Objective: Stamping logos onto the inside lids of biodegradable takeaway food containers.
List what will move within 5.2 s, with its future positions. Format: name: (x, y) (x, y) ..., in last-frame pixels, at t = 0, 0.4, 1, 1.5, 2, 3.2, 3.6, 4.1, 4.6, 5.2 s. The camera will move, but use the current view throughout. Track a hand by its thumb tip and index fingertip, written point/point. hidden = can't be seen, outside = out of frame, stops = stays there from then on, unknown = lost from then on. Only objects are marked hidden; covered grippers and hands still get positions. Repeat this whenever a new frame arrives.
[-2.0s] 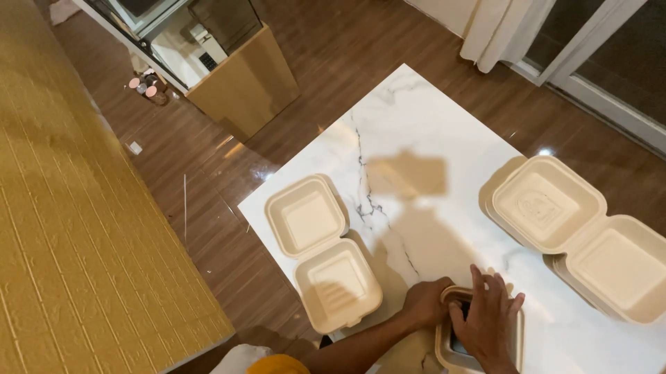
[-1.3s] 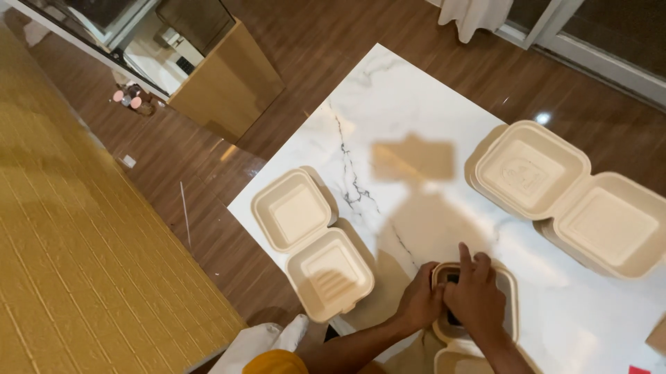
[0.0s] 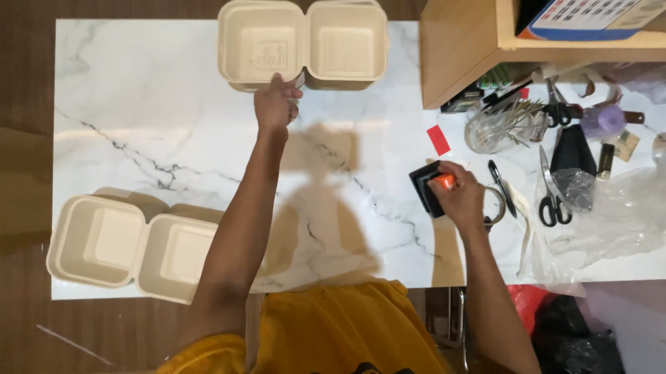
orange and black stamp: (439, 187) (432, 186) (422, 197) (415, 208) stops
beige clamshell food container: (305, 43) (295, 58) stops
beige clamshell food container: (140, 250) (140, 250) (140, 250) (140, 250) (140, 250) (139, 255) (111, 268) (101, 267) (103, 271) (100, 279)
left hand: (276, 74)/(298, 84) (298, 81)/(302, 111) (226, 273)/(207, 275) (216, 287)/(207, 288) (211, 286)/(198, 292) (206, 279)/(199, 286) (72, 311)/(74, 308) (37, 318)/(48, 310) (46, 319)/(57, 311) (29, 320)/(40, 309)
right hand: (431, 183)/(442, 164) (424, 183)/(435, 161) (396, 179)/(408, 158) (272, 257)/(261, 236) (265, 270)/(252, 253) (245, 276)/(211, 279) (192, 295)/(176, 286) (173, 290)/(136, 267) (164, 289)/(145, 267) (163, 292)/(139, 281)

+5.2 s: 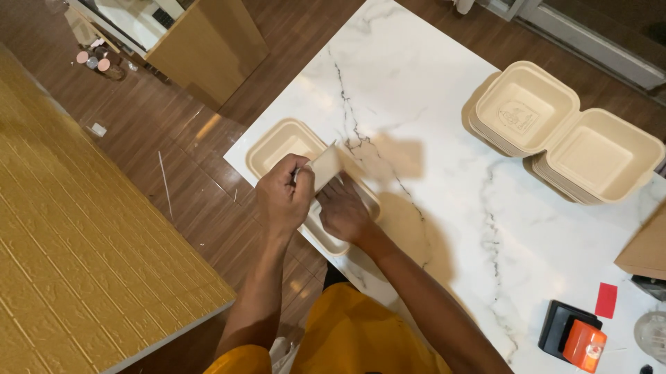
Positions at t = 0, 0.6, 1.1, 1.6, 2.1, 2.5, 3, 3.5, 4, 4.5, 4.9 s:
orange and black stamp: (579, 341) (579, 341) (611, 355) (544, 266) (496, 241) (502, 241) (493, 224) (487, 219) (489, 218) (484, 219) (630, 271)
beige clamshell food container: (307, 171) (409, 164) (517, 277) (503, 283) (500, 287) (495, 286) (495, 279) (500, 274) (503, 272) (500, 271) (537, 229)
left hand: (303, 166)/(308, 164) (377, 203)/(384, 194) outside/(527, 357) (473, 219)/(467, 209) (472, 222)/(460, 222) (473, 230)/(463, 219) (467, 222)/(460, 216) (466, 224)/(460, 216) (467, 225)/(462, 218) (463, 213)/(465, 219) (475, 159)/(475, 175)
right hand: (325, 213)/(318, 193) (385, 217)/(384, 189) (590, 352)/(636, 357) (531, 270)/(569, 255) (488, 249)/(512, 226) (494, 233)/(516, 214) (474, 217)/(511, 194) (474, 223)/(502, 189) (475, 225)/(504, 188) (477, 234)/(495, 188) (637, 278)/outside

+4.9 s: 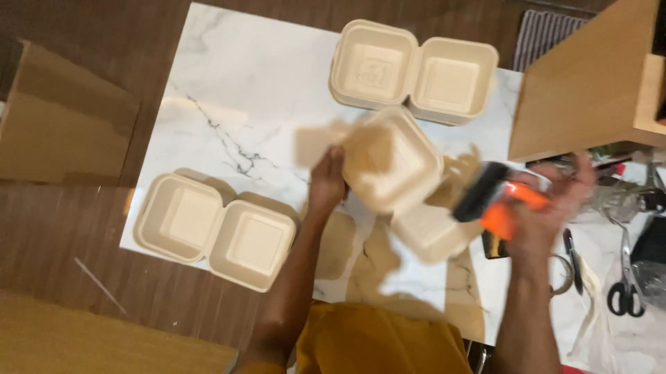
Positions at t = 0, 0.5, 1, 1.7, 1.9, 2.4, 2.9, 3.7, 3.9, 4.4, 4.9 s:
orange and black stamp: (497, 204) (536, 236) (512, 243) (517, 258) (517, 258) (517, 258) (517, 258) (517, 258) (517, 258) (527, 232) (425, 213)
beige clamshell food container: (414, 197) (420, 67) (426, 92) stops
beige clamshell food container: (215, 232) (215, 232) (215, 232) (215, 232) (215, 232) (207, 239) (229, 233) (308, 212) (373, 222) (442, 244) (442, 244)
left hand: (339, 149)/(350, 160) (354, 69)/(326, 69) (300, 219)/(293, 218) (290, 262)/(282, 259) (280, 261)/(274, 263) (205, 255)/(214, 262) (209, 262)/(216, 262) (288, 259)/(286, 262) (414, 286)/(414, 275) (386, 231)/(376, 205) (392, 200)/(384, 179)
right hand: (509, 200)/(575, 162) (539, 231)/(562, 223) (502, 239)/(521, 228) (396, 242)/(398, 225) (342, 265)/(335, 246) (287, 282)/(276, 267) (263, 265)/(252, 250) (311, 275)/(305, 254) (440, 249)/(440, 231) (514, 232)/(546, 213) (421, 213)/(433, 189)

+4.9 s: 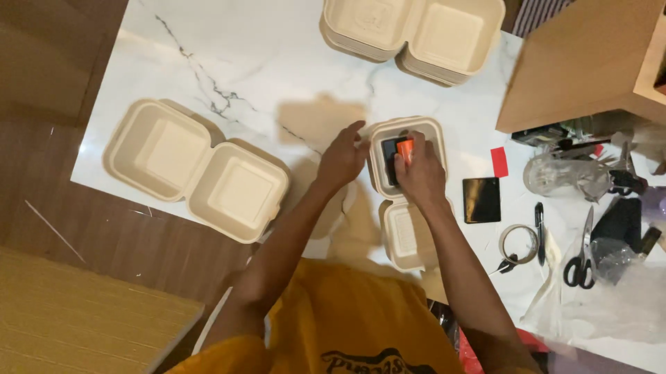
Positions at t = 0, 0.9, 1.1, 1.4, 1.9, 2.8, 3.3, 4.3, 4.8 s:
orange and black stamp: (401, 156) (390, 151) (387, 150) (392, 146) (391, 140) (509, 173) (491, 177) (488, 170) (491, 199)
beige clamshell food container: (411, 197) (409, 203) (409, 206) (411, 203) (413, 200) (422, 73) (403, 2) (407, 23) (407, 23)
left hand: (366, 146)/(358, 122) (374, 153)/(373, 143) (374, 153)/(374, 140) (373, 152)/(374, 141) (369, 171)/(365, 168) (349, 60)/(355, 81) (337, 6)/(341, 29) (394, 55)/(387, 20) (279, 215)/(260, 207)
right hand: (395, 158)/(409, 132) (383, 144)/(403, 108) (381, 157)/(389, 112) (383, 155)/(390, 109) (387, 152)/(393, 104) (499, 172)/(542, 142) (482, 174)/(509, 148) (470, 174)/(489, 152) (400, 190)/(407, 171)

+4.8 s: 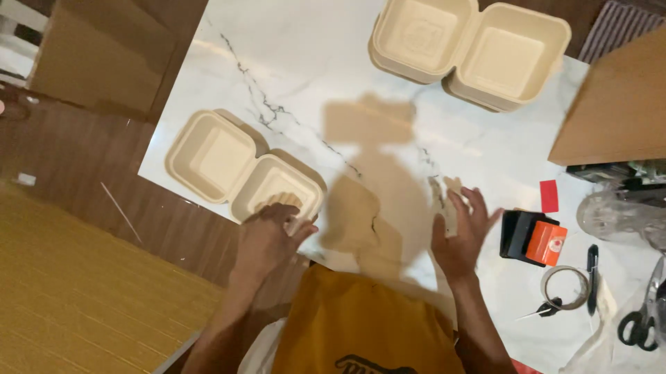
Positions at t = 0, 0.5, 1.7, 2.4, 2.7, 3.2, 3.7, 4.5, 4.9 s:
orange and black stamp: (539, 240) (539, 240) (539, 240) (539, 240) (539, 240) (555, 227) (467, 194) (418, 173) (420, 167)
beige clamshell food container: (243, 181) (243, 181) (203, 161) (222, 156) (350, 147) (428, 207) (422, 218) (435, 221) (435, 218)
left hand: (309, 223)/(292, 213) (299, 221)/(297, 217) (150, 149)/(166, 175) (57, 181)/(91, 204) (360, 209)/(349, 202) (460, 291)/(467, 260) (392, 152)/(392, 136) (398, 165)/(401, 143) (400, 169)/(402, 142)
right hand: (438, 214)/(448, 195) (327, 224)/(317, 208) (245, 222)/(229, 184) (250, 206)/(229, 175) (374, 214)/(367, 191) (538, 223)/(581, 211) (449, 196)/(476, 168) (413, 184)/(427, 158) (412, 181)/(429, 154)

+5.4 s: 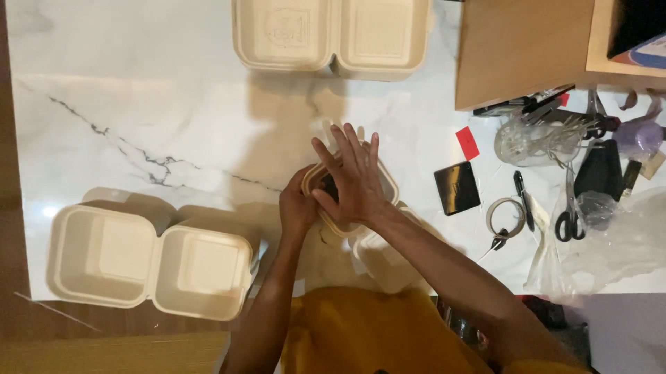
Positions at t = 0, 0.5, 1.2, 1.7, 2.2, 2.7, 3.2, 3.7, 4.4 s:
orange and black stamp: (330, 186) (325, 178) (326, 180) (333, 191) (482, 168) (466, 174) (471, 191) (478, 212) (478, 212)
beige clamshell food container: (373, 223) (369, 221) (369, 222) (370, 224) (371, 171) outside (348, 61) stops
left hand: (315, 183)/(314, 163) (316, 182)/(315, 170) (306, 200)/(302, 192) (318, 206)/(319, 218) (292, 165)/(302, 179) (280, 27)/(302, 48) (307, 131)/(301, 141) (271, 290)/(252, 290) (242, 293)/(237, 294)
right hand: (314, 193)/(318, 140) (327, 188)/(315, 141) (322, 185)/(315, 138) (335, 185)/(322, 135) (482, 148)/(533, 106) (463, 150)/(500, 118) (459, 162)/(487, 131) (357, 214)/(353, 192) (282, 290)/(252, 288)

